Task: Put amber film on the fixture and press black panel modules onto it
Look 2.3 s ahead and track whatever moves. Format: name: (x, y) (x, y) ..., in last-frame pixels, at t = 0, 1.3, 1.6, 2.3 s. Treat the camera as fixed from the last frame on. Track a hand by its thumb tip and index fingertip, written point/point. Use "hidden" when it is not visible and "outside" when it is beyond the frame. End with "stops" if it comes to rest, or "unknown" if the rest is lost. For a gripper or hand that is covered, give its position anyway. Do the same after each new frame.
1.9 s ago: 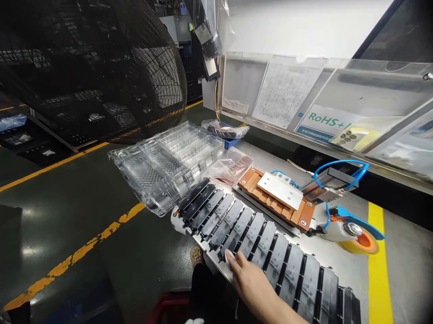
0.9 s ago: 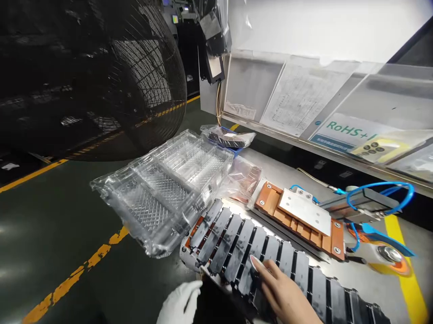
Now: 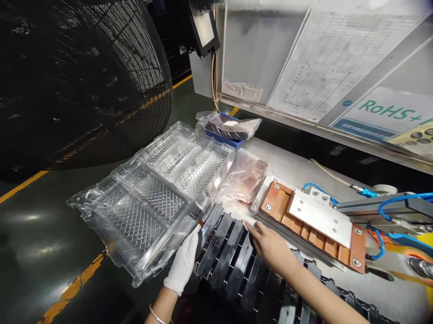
row of black panel modules: (271, 281) (295, 302) (294, 299) (288, 301)
left hand: (196, 237)/(199, 226) (207, 231)/(215, 227) (198, 237)/(208, 231) (181, 252)/(194, 245)
right hand: (255, 235)/(245, 223) (252, 281)/(241, 257) (243, 265)/(230, 246) (215, 311)/(203, 294)

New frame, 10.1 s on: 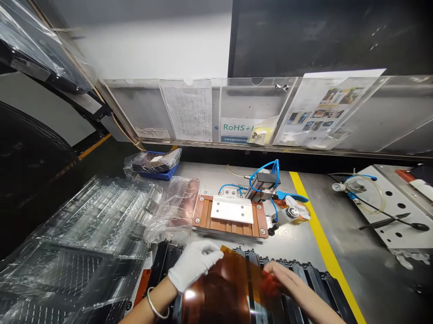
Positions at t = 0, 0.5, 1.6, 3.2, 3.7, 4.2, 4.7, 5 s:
amber film sheet: (245, 273) (235, 230) (232, 211) (233, 209) (233, 209) hidden hidden hidden
black panel module: hidden hidden hidden (229, 243) (231, 225) (232, 210) stops
left hand: (223, 255)/(222, 260) (214, 219)/(210, 226) (213, 204)/(209, 207) (229, 245)/(226, 242) unknown
right hand: (268, 265)/(261, 279) (256, 227)/(259, 236) (250, 207)/(256, 212) unknown

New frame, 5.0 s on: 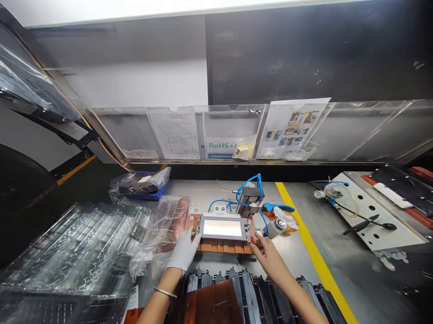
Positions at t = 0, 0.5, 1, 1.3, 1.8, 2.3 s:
black panel module: (223, 228) (225, 264) (225, 313) (236, 315) (234, 318) (222, 316)
left hand: (201, 232)/(197, 227) (201, 260)/(196, 255) (182, 283)/(186, 269) (199, 313)/(205, 293) (197, 303)/(204, 306) outside
right hand: (253, 242)/(252, 235) (255, 271)/(253, 266) outside/(250, 306) outside/(256, 310) outside/(258, 317) outside/(244, 314)

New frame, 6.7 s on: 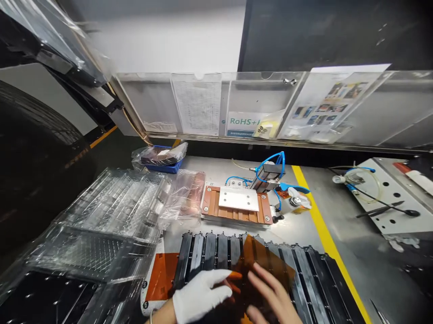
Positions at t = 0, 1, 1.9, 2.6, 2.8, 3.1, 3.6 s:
amber film sheet: (265, 274) (255, 286) (383, 291) (256, 258) (247, 231) (242, 211) (239, 201)
stack of amber film sheets: (250, 288) (246, 274) (217, 268) (224, 253) (224, 253) (224, 253) hidden
left hand: (230, 293)/(243, 279) (247, 286)/(249, 286) (209, 249)/(206, 254) (239, 241)/(237, 247) (224, 217)/(222, 223) (225, 202)/(220, 208) (222, 193)/(218, 198)

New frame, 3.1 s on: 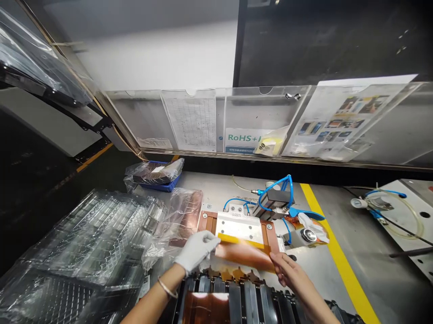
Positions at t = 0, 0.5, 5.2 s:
amber film sheet: (244, 252) (239, 234) hidden
left hand: (222, 238)/(216, 246) (219, 222)/(215, 229) (219, 247)/(212, 239)

